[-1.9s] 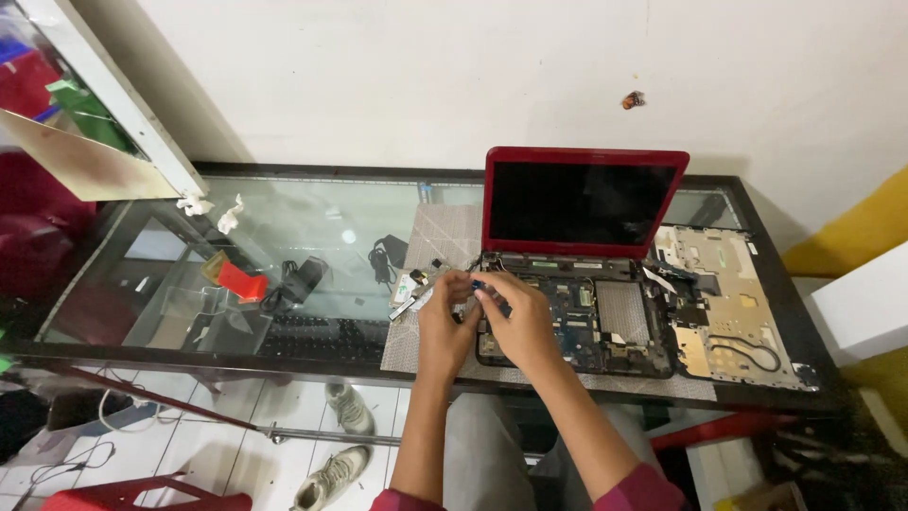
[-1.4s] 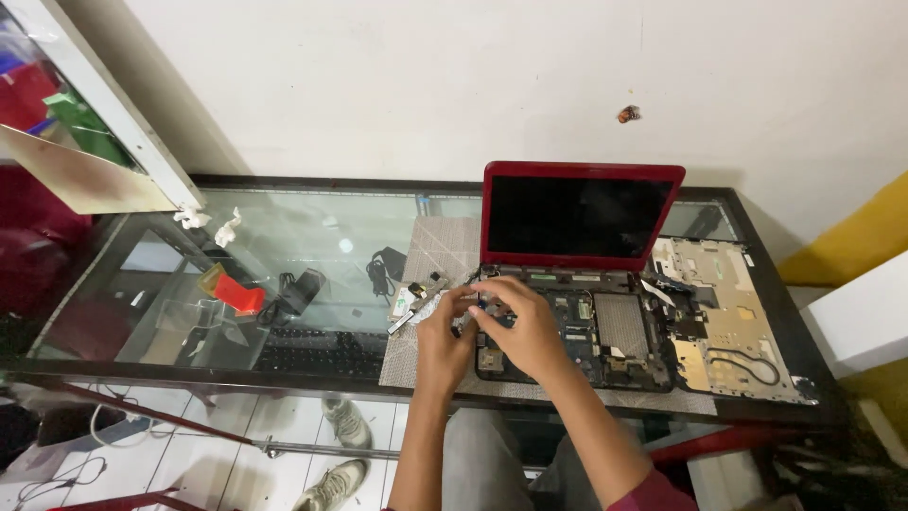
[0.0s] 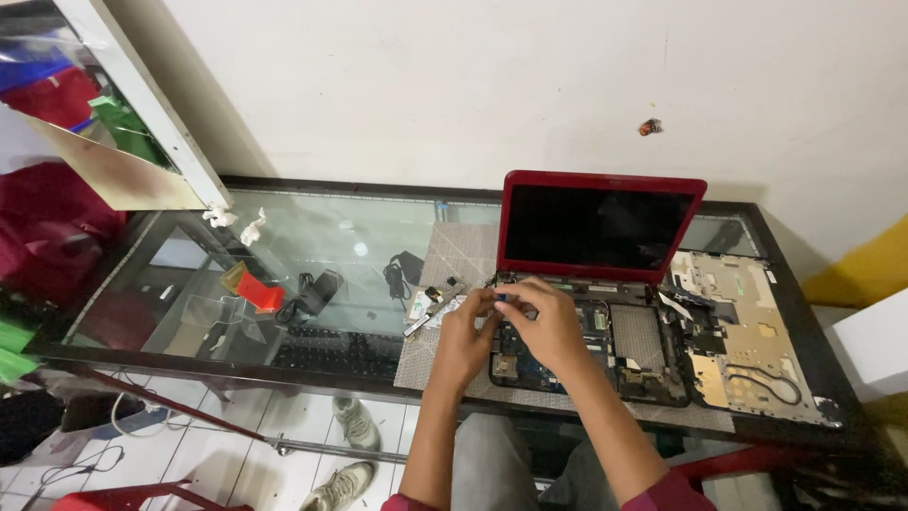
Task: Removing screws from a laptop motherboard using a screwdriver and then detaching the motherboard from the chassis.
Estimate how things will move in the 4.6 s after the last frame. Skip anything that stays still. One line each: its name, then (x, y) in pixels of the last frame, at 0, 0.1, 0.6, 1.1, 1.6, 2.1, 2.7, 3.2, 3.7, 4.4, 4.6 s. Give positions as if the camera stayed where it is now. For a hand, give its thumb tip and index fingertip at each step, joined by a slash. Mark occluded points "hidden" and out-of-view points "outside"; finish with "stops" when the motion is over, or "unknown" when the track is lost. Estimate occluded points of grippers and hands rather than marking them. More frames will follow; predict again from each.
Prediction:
left hand: (499, 314)/(502, 298) (500, 317)/(505, 299) (506, 321)/(498, 287) (502, 315)/(495, 287) stops

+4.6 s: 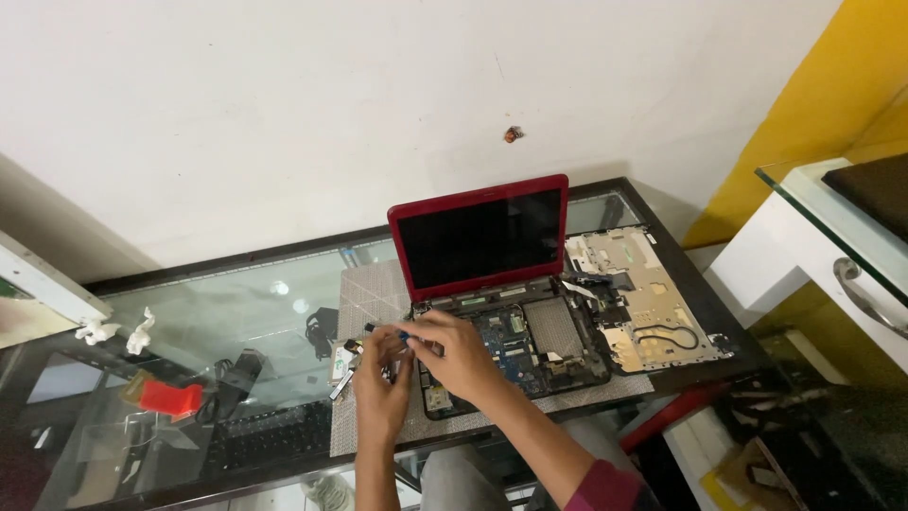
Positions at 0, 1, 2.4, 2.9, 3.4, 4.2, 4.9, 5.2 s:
blue-handled screwdriver: (402, 338) (460, 294) (493, 286) stops
left hand: (414, 354)/(401, 329) (405, 347)/(396, 328) (473, 316)/(470, 288) (503, 301)/(499, 273) (507, 303)/(491, 262) (497, 298)/(486, 264) stops
right hand: (409, 343)/(397, 319) (459, 297)/(461, 284) (495, 289)/(491, 272) (497, 290)/(505, 283) (498, 288)/(498, 279) (495, 286)/(490, 274) (498, 288)/(497, 280) (494, 291)/(492, 275)

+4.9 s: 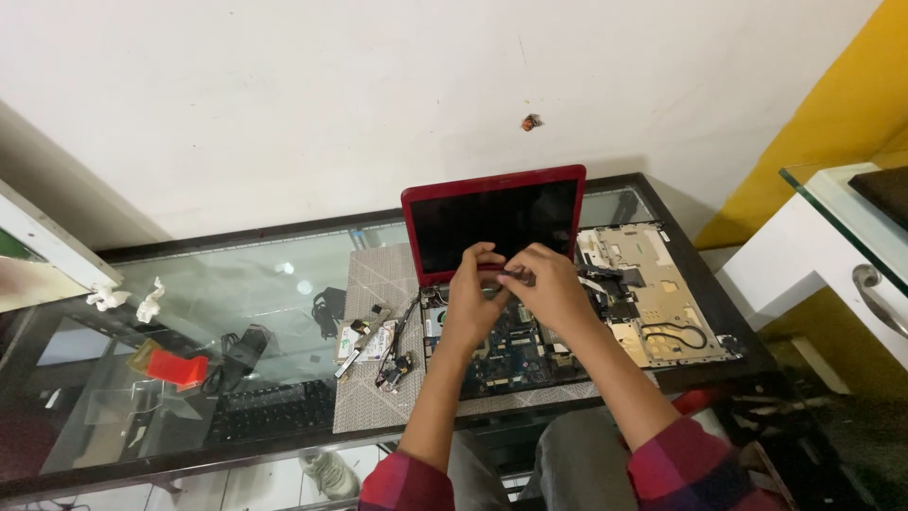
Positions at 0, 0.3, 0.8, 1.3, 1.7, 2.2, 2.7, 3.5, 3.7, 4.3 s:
blue-handled screwdriver: (511, 277) (507, 276) (506, 277) (507, 276) (506, 275) (508, 274) (511, 276) (583, 325) (589, 346) (567, 346)
left hand: (509, 289)/(494, 248) (505, 291)/(494, 250) (507, 289)/(498, 258) (508, 288)/(496, 256) (508, 288)/(497, 253) (509, 286)/(498, 256) (512, 290)/(506, 264) (519, 332)/(523, 314) (552, 359)/(555, 330) (551, 346)/(549, 340)
right hand: (506, 276)/(505, 269) (502, 279)/(501, 263) (506, 279)/(511, 272) (504, 279)/(503, 269) (509, 274)/(503, 269) (506, 274)/(507, 253) (507, 280)/(512, 271) (599, 314)/(599, 304) (602, 335)/(599, 324) (572, 351)/(560, 338)

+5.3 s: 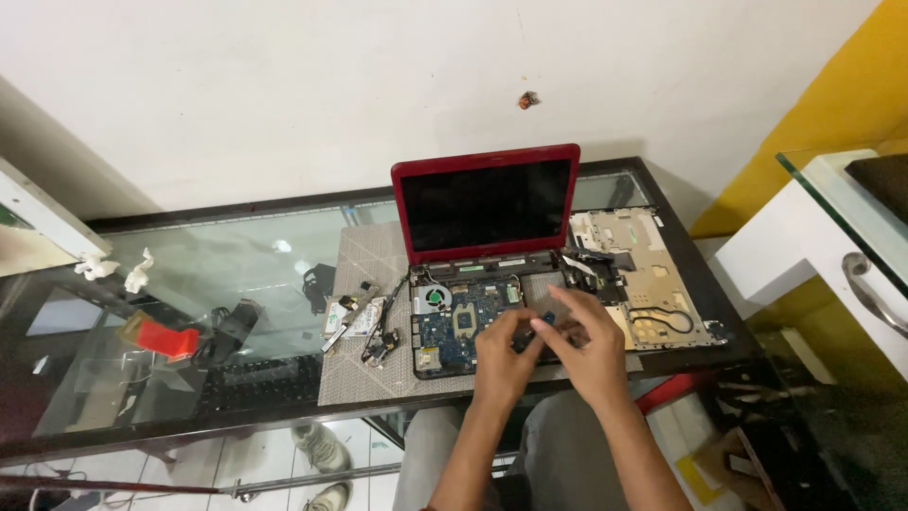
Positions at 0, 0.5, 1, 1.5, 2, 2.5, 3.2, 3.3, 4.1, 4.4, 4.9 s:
left hand: (545, 330)/(541, 319) (558, 334)/(552, 317) (556, 328)/(555, 319) (560, 331)/(556, 312) (558, 331)/(550, 317) (559, 331)/(552, 319) (553, 329)/(545, 322) (556, 330)/(546, 319) (560, 337)/(555, 319) (554, 329)/(552, 313) (563, 335)/(553, 312)
right hand: (531, 321)/(547, 292) (547, 317)/(546, 309) (556, 321)/(550, 301) (553, 319)/(557, 304) (555, 316)/(546, 304) (554, 323)/(562, 307) (549, 322)/(540, 308) (549, 321)/(541, 308) (555, 320)/(549, 307) stops

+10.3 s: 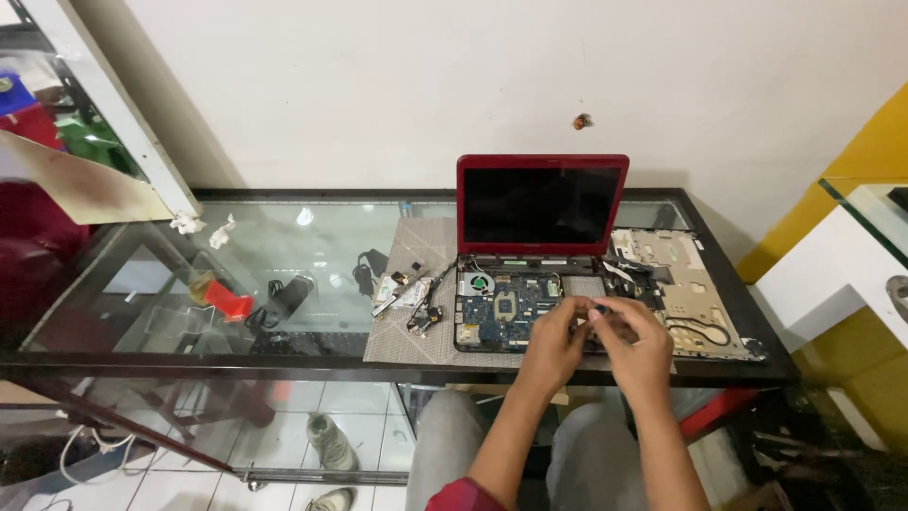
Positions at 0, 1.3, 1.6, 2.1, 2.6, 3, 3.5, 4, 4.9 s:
blue-handled screwdriver: (597, 311) (599, 317) (599, 318) (604, 313) (634, 311) (637, 334) (602, 333) (615, 293) (616, 280)
left hand: (594, 328)/(598, 311) (593, 331)/(598, 315) (591, 330)/(596, 313) (590, 328)/(605, 308) (523, 348)/(535, 321) (520, 350)/(535, 326) (524, 327)/(542, 320) (533, 289)/(547, 285) (533, 279)/(544, 276)
right hand: (593, 314)/(595, 300) (595, 321)/(600, 304) (594, 321)/(604, 312) (598, 314)/(606, 303) (632, 307)/(636, 301) (645, 314)/(638, 310) (589, 341)/(582, 332) (598, 303)/(592, 298) (596, 291)/(589, 285)

